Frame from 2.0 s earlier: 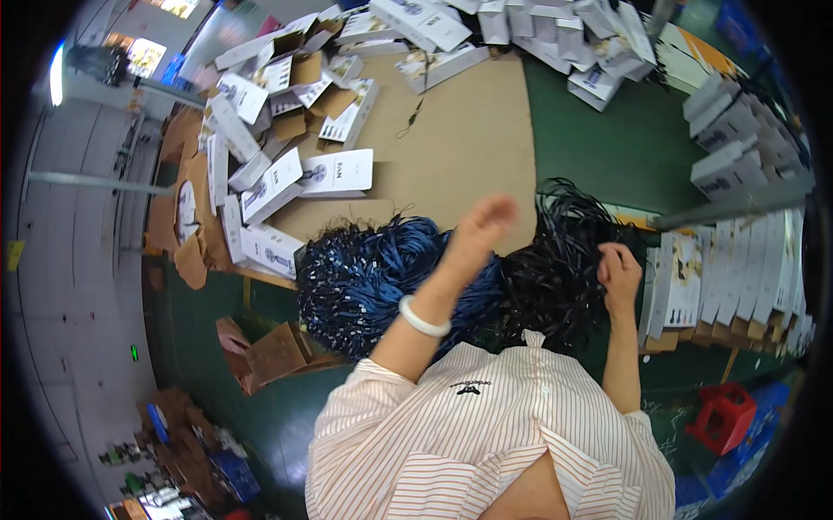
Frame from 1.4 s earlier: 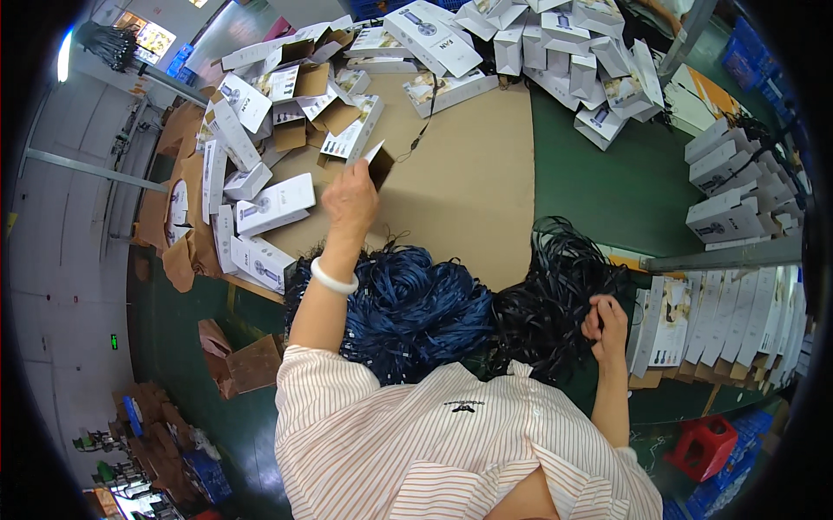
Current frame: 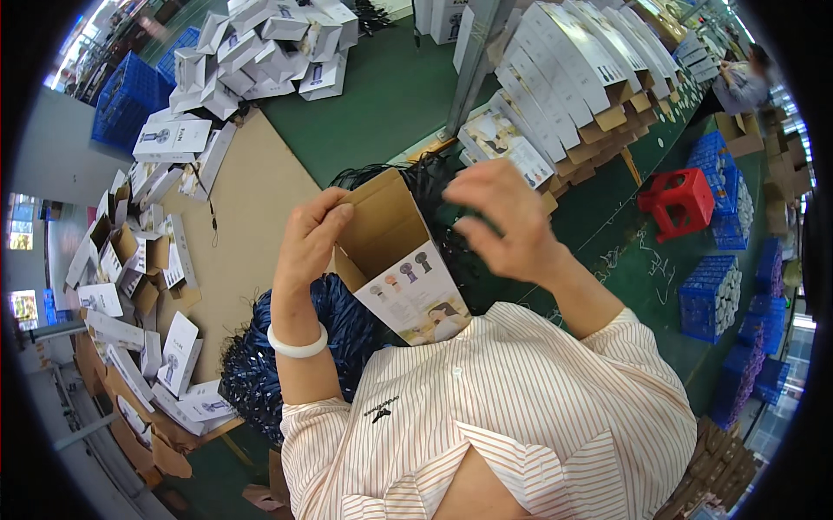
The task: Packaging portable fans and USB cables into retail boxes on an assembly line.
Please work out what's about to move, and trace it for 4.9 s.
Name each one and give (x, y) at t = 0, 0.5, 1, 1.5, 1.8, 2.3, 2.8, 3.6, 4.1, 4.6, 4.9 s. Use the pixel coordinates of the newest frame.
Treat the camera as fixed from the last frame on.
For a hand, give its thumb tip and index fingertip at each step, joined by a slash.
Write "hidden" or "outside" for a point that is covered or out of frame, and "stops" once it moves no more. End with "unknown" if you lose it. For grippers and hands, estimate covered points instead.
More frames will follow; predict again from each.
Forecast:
white fan retail box: (404, 266) (491, 246) (524, 142) (522, 135) stops
black lanyard: hidden hidden hidden hidden (402, 190) (331, 85) (312, 93) (422, 222) (435, 205) (396, 243) (421, 210)
left hand: (352, 210)/(360, 204) (441, 175)/(451, 140) (410, 284)/(412, 273) (405, 202)/(401, 192) (412, 187)/(418, 190) (355, 110)/(359, 133) (403, 101)/(407, 104) (398, 229)/(402, 223) (426, 249)/(409, 224) (398, 232)/(418, 244) (342, 207)/(374, 212)
right hand: (465, 222)/(461, 197) (531, 226)/(522, 223) (559, 201)/(557, 195) (551, 223)/(544, 230) (515, 243)/(513, 241) (363, 87)/(344, 98) (175, 10)/(184, 26) (427, 246)/(413, 241) (428, 159)/(421, 179) (386, 229)/(386, 226) (419, 212)/(416, 209)

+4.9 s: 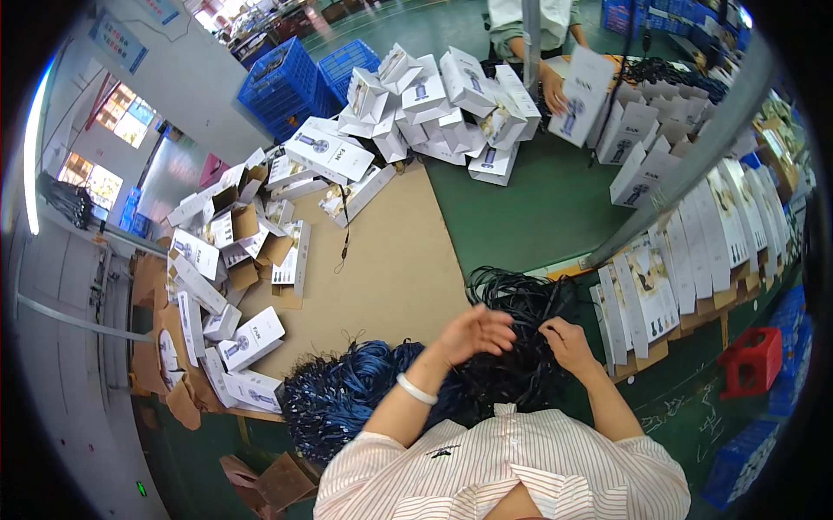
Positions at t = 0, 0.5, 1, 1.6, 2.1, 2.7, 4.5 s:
white fan retail box: (424, 91) (421, 84) (422, 108) (487, 346) (498, 392) (677, 347) hidden
black lanyard: (547, 333) (545, 347) (558, 341) (531, 291) hidden hidden hidden
left hand: (482, 305)/(507, 319) (444, 99)/(394, 87) (429, 136)/(394, 116) (415, 366)/(454, 352) (435, 389)/(477, 377) (489, 379)/(505, 377) (493, 336)/(499, 313)
right hand: (544, 333)/(543, 330) (541, 348)/(538, 344) (554, 337)/(550, 336) (534, 267)/(524, 255) (530, 408)/(529, 390) (681, 379)/(686, 372) (639, 334)/(619, 313)

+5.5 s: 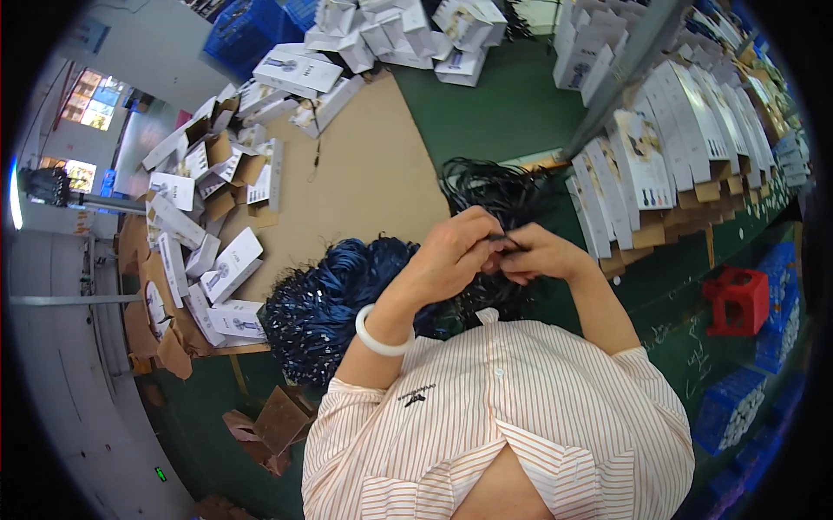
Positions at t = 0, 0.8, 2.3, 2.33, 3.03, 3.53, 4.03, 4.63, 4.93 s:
white fan retail box: (414, 26) (414, 26) (434, 220) (440, 218) (483, 276) (678, 215) (661, 145) (653, 148) (653, 148)
black lanyard: (502, 244) (488, 234) (506, 149) (503, 155) hidden hidden hidden hidden hidden
left hand: (490, 241)/(497, 241) (497, 239)/(502, 235) (401, 243)/(424, 231) (409, 244)/(434, 234) (485, 290)/(516, 299) (486, 286)/(504, 292) (480, 286)/(495, 288) (491, 287)/(503, 291) (475, 269)/(480, 264)
right hand: (501, 266)/(492, 269) (484, 224)/(490, 226) (494, 153)/(503, 144) (483, 162)/(492, 150) (520, 311)/(513, 294) (690, 258)/(690, 260) (674, 182)/(671, 182) (548, 239)/(552, 235) (516, 230)/(516, 234)

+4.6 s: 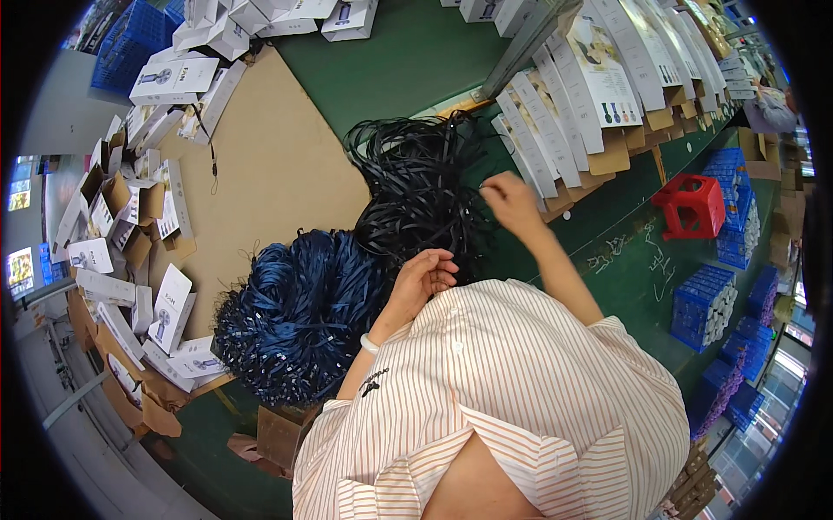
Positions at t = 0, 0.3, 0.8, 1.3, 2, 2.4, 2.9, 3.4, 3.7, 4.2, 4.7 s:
black lanyard: hidden (444, 199) (509, 48) (394, 98) (423, 133) (420, 213) (386, 216) (384, 222) (388, 246) (406, 240) (442, 185)
left hand: (434, 257)/(448, 257) (412, 244)/(416, 236) (407, 138)/(417, 138) unknown
right hand: (487, 192)/(490, 186) (448, 190)/(450, 194) (638, 53)/(602, 21) (435, 83)/(371, 122) (443, 87)/(440, 110) (418, 154)/(415, 164) (388, 218)/(399, 208) (396, 227)/(399, 215) (399, 254)/(400, 241) (407, 249)/(414, 233) (434, 178)/(429, 177)

